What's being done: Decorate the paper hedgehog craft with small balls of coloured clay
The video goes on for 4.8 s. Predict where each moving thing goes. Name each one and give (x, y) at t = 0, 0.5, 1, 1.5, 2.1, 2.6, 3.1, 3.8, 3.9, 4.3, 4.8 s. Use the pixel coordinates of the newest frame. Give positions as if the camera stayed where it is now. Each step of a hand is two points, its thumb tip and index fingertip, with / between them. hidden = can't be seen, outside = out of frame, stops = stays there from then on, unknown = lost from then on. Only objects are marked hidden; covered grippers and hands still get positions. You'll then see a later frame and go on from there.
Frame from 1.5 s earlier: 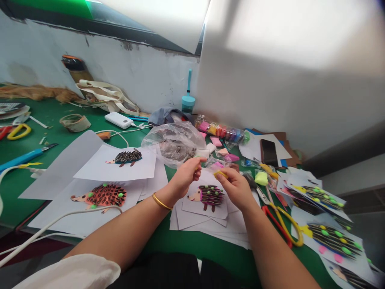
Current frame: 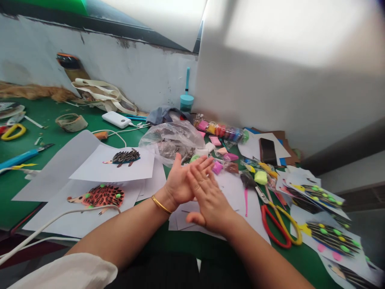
yellow clay lump: hidden hidden (204, 175) (213, 179) (214, 180) (215, 181) (215, 175) (218, 175) (211, 177) (216, 174) (214, 179)
left hand: (189, 154)/(212, 159) (190, 156)/(215, 162) (191, 157)/(220, 165) (221, 183)/(218, 186) (218, 176)/(217, 184) (218, 178)/(214, 186) (214, 173)/(215, 172) (209, 173)/(209, 170) (208, 173)/(211, 170) (215, 176)/(214, 179) (215, 174)/(214, 184)
right hand: (182, 221)/(188, 173) (184, 226)/(185, 176) (196, 198)/(199, 167) (215, 181)/(212, 179) (217, 181)/(215, 178) (216, 182)/(213, 181) (223, 176)/(220, 174) (224, 176)/(223, 173) (220, 178)/(218, 175) (219, 176)/(215, 172) (216, 180)/(212, 179)

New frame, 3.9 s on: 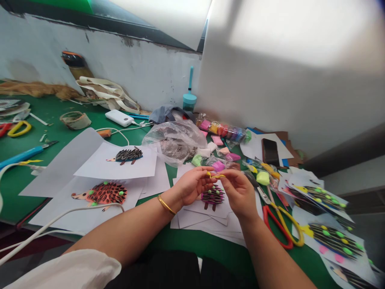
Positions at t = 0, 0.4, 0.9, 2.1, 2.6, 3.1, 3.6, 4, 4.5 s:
yellow clay lump: (214, 176) (218, 173) (216, 178) hidden hidden (203, 168) (199, 164) stops
small yellow clay ball: hidden hidden hidden hidden hidden (218, 179) (220, 200) (213, 199) (211, 196)
left hand: (210, 172)/(213, 169) (218, 175)/(216, 178) (218, 173)/(216, 183) (184, 155)/(203, 159) (184, 155)/(206, 159) (188, 156)/(209, 160) (185, 155)/(203, 159) stops
right hand: (222, 177)/(221, 174) (221, 175)/(217, 171) (218, 179)/(215, 178) (194, 200)/(194, 176) (197, 197)/(193, 179) (220, 181)/(218, 180) (222, 201)/(221, 202) (215, 198)/(214, 199) (213, 195)/(214, 198)

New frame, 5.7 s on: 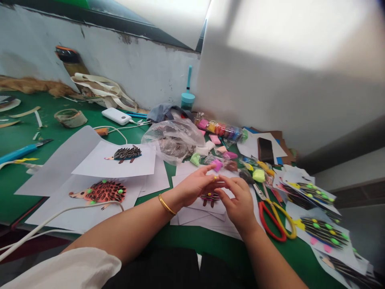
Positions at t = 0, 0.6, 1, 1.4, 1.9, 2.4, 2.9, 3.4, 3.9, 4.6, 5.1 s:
yellow clay lump: (216, 177) (219, 185) (217, 182) (220, 182) (213, 177) (208, 168) (212, 170) (212, 169) (211, 168) (205, 167) (206, 164)
small yellow clay ball: hidden hidden hidden hidden (226, 184) (215, 183) (205, 182) (203, 185) (201, 188) (232, 186) (226, 194)
left hand: (218, 175)/(217, 167) (223, 180)/(217, 190) (221, 178)/(214, 185) (223, 179)/(221, 181) (216, 176)/(215, 176) (192, 157)/(213, 164) (194, 158)/(217, 166) (191, 159)/(218, 167) (190, 158)/(215, 165) (200, 159)/(206, 165) (205, 167)/(205, 164)
right hand: (218, 188)/(218, 178) (218, 188)/(217, 184) (228, 184)/(227, 187) (224, 186)/(221, 182) (226, 186)/(227, 179) (201, 203)/(199, 183) (209, 199)/(205, 183) (200, 203)/(198, 184) (203, 202)/(199, 186) (232, 188)/(232, 185) (227, 194)/(226, 194)

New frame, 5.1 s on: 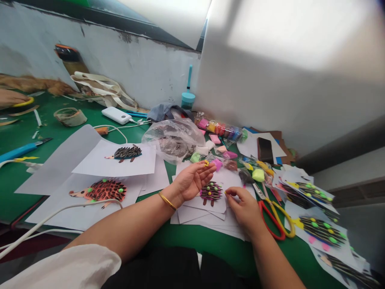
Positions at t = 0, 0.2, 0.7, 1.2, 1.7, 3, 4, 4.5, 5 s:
yellow clay lump: (206, 163) (207, 163) (207, 164) (207, 164) (209, 170) (210, 174) (217, 181) (217, 178) (217, 175)
left hand: (206, 166)/(206, 164) (206, 165)/(206, 164) (206, 165)/(206, 163) (206, 165)/(207, 164) (209, 167)/(209, 168) (211, 170)/(210, 172) (221, 175)/(220, 185) (223, 179)/(219, 189) (218, 173)/(219, 175)
right hand: (227, 194)/(226, 193) (225, 194)/(224, 195) (222, 195)/(222, 193) (222, 196)/(220, 196) (227, 194)/(223, 195) (230, 192)/(226, 190) (219, 183)/(216, 179) (218, 184)/(216, 182) (228, 179)/(222, 176)

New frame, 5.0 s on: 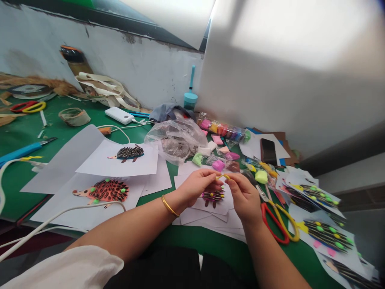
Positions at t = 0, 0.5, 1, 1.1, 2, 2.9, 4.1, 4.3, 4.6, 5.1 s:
yellow clay lump: (220, 176) (223, 181) (217, 176) (216, 175) (206, 168) (208, 170) (206, 167) (210, 172) (208, 170) (202, 166)
small yellow clay ball: hidden hidden (201, 183) (199, 183) hidden hidden hidden hidden (222, 182) (220, 202)
left hand: (221, 174)/(221, 176) (226, 179)/(222, 184) (208, 168)/(216, 169) (201, 163)/(212, 166) (188, 156)/(210, 160) (186, 156)/(210, 159) (188, 156)/(212, 160) (192, 158)/(216, 164) (193, 157)/(213, 161) (187, 155)/(205, 158)
right hand: (231, 181)/(225, 177) (224, 181)/(224, 183) (205, 193)/(201, 180) (202, 196)/(200, 181) (198, 210)/(198, 179) (199, 215)/(196, 182) (202, 200)/(195, 185) (207, 194)/(195, 186) (222, 186)/(219, 183) (220, 202)/(221, 201)

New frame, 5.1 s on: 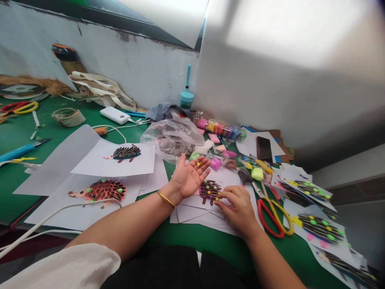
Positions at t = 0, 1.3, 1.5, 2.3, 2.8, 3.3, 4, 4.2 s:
yellow clay lump: (199, 165) hidden hidden hidden (209, 167) (211, 169) (211, 169) (212, 172)
small clear plastic clay bag: hidden hidden hidden hidden (247, 161) (219, 170) (216, 176) (216, 178)
left hand: (184, 154)/(201, 157) (207, 165)/(208, 161) (212, 165)/(211, 160) (219, 176)/(213, 182) (214, 170)/(211, 168) (216, 171)/(216, 168) (213, 171)/(214, 169) (216, 174)/(216, 171)
right hand: (217, 200)/(219, 199) (226, 186)/(222, 182) (219, 178)/(217, 169) (213, 181)/(210, 175) (246, 161)/(244, 160) (216, 173)/(221, 174) (216, 177)/(217, 170) (216, 176)/(216, 173)

